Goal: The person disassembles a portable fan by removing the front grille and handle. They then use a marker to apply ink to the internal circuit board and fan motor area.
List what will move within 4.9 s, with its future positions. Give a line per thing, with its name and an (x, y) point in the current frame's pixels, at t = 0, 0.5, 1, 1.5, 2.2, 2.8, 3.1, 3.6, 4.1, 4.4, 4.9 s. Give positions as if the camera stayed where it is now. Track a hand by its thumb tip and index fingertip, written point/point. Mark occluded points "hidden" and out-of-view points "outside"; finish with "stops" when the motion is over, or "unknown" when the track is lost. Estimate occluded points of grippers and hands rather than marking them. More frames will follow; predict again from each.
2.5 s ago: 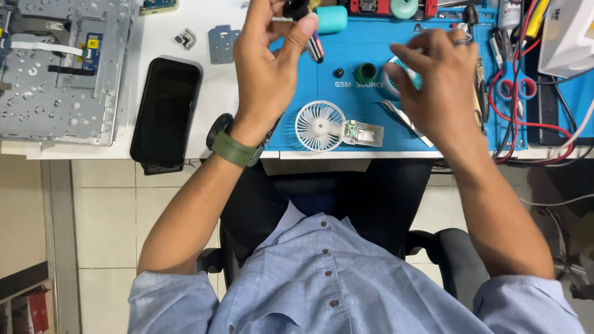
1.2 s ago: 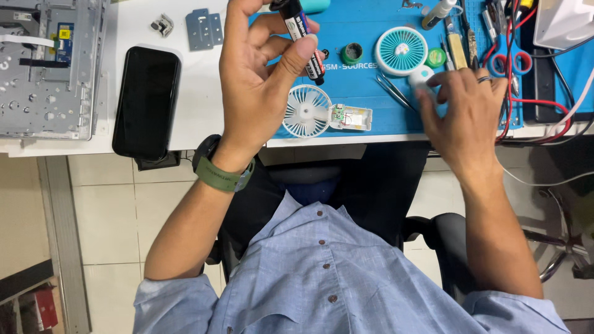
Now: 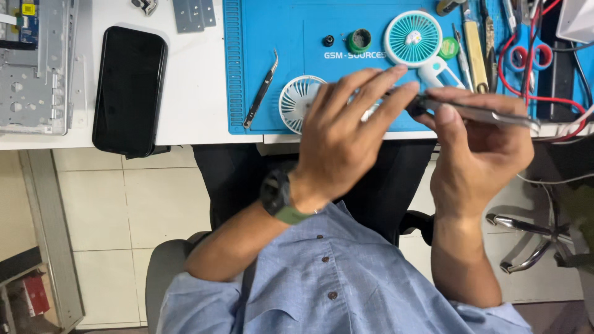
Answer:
black marker-like syringe with white label: (394, 100) (386, 127) (391, 132) (391, 130) (389, 128) (388, 125) stops
silver curved tweezers: (484, 115) (458, 152) (459, 149) (457, 148) (453, 146) (446, 140) (447, 142) (444, 141) stops
left hand: (400, 108)/(414, 92) (399, 169)/(405, 140) (401, 169)/(413, 142) (401, 167)/(415, 143) (399, 164)/(407, 138) (398, 161)/(406, 136) stops
right hand: (450, 109)/(466, 105) (443, 159)/(456, 156) (448, 158)/(453, 157) (448, 156)/(453, 153) (445, 147)/(449, 149) (437, 144)/(443, 146) (436, 141)/(438, 147) (437, 142)/(439, 145) (434, 139)/(430, 146) (434, 138)/(425, 148) (435, 138)/(424, 149)

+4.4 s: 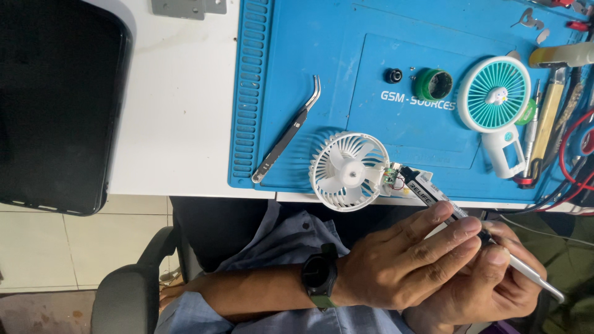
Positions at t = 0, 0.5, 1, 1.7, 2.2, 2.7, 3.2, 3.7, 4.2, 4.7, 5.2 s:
white portable fan body with circuit board: (369, 174) (369, 174) (369, 174) (369, 174) (369, 174) (369, 174) (369, 174) (369, 174) (369, 174) (369, 179) (384, 211)
black marker-like syringe with white label: (439, 201) (439, 201) (439, 202) (438, 201) (440, 204) (543, 255) (579, 291) (489, 290) (497, 238) (492, 243) (438, 242)
silver curved tweezers: (523, 268) (524, 268) (523, 269) (521, 267) (523, 270) (519, 282) (514, 293) (510, 305) (542, 277) (531, 295) (474, 308)
left hand: (453, 269)/(476, 248) (454, 269)/(477, 249) (449, 272)/(475, 249) (451, 272)/(475, 248) (457, 271)/(478, 250) outside outside outside (389, 258)/(380, 236) (360, 217)/(391, 168) (395, 230)/(356, 230)
right hand: (504, 250)/(474, 237) (505, 249)/(471, 237) (503, 250)/(467, 242) (502, 252)/(480, 236) (506, 257)/(494, 241) unknown

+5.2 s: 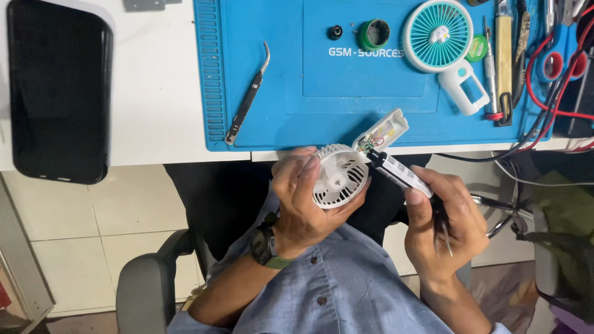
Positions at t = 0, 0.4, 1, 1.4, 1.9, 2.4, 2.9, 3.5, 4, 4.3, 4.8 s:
black marker-like syringe with white label: (403, 177) (396, 181) (388, 178) (389, 176) (388, 175) (388, 177) (387, 177) (387, 177) (387, 177) (389, 177) (395, 182)
silver curved tweezers: (444, 232) (431, 243) (411, 243) (411, 243) (407, 243) (405, 247) (404, 247) (405, 248) (406, 249) (410, 252) (425, 255)
left hand: (368, 179)/(316, 167) (372, 181)/(320, 175) (371, 178)/(328, 176) (369, 177)/(330, 177) (370, 180)/(331, 177) (371, 181)/(332, 177) (370, 180)/(332, 176) (371, 182)/(332, 176) (371, 180)/(333, 177) (370, 179)/(332, 175) (370, 177)/(329, 172)
right hand: (416, 194)/(418, 177) (411, 197)/(409, 184) (402, 198)/(409, 183) (402, 199)/(411, 182) (397, 199)/(409, 185) (395, 200)/(410, 187) (392, 201)/(409, 187) (393, 202)/(411, 187) (393, 202)/(409, 189) (392, 203)/(411, 189) (405, 202)/(420, 190)

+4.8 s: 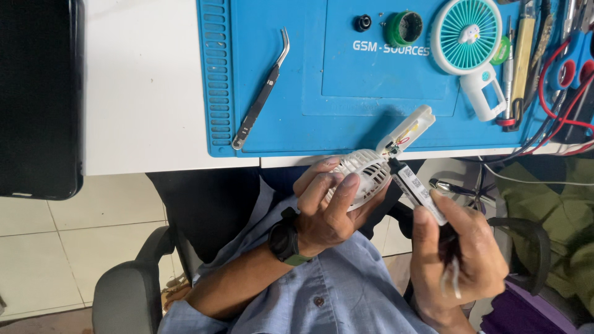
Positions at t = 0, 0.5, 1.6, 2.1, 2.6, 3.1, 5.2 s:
white portable fan body with circuit board: (378, 161) (379, 167) (370, 121) stops
black marker-like syringe with white label: (417, 192) hidden (228, 188) (333, 201) (372, 221) (394, 242) hidden
silver curved tweezers: (451, 270) outside (392, 36) (557, 196) outside outside outside
small black cap: (362, 22) (362, 22) hidden (432, 123) (462, 219) (475, 233) hidden
left hand: (388, 184)/(354, 183) (395, 194)/(343, 168) (229, 210)/(242, 163) (352, 210)/(340, 177) (356, 212)/(401, 217) (376, 223)/(437, 243) outside
right hand: (429, 214)/(443, 201) outside (360, 49)/(371, 6) (418, 139)/(425, 123) (449, 205)/(460, 215) (456, 226)/(465, 229) (585, 115)/(587, 102)

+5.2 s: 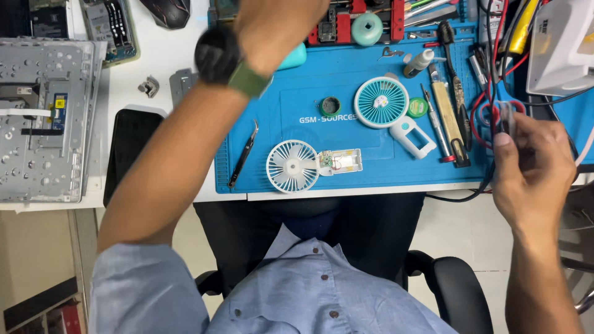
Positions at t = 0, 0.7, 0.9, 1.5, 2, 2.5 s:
white portable fan body with circuit board: (311, 164) (303, 174) (304, 198) (305, 197) (306, 203) (305, 207)
silver curved tweezers: (507, 125) (487, 110) (446, 154) stops
left hand: (328, 31)/outside (307, 206)/(265, 136) (304, 230)/(249, 150) (308, 258)/(276, 197) (297, 261)/(265, 202) (308, 259)/(268, 201)
right hand: (505, 140)/(511, 130) (489, 109)/(504, 94) (370, 252)/(394, 175) (328, 252)/(359, 231) (322, 252)/(357, 237) (321, 251)/(358, 244)

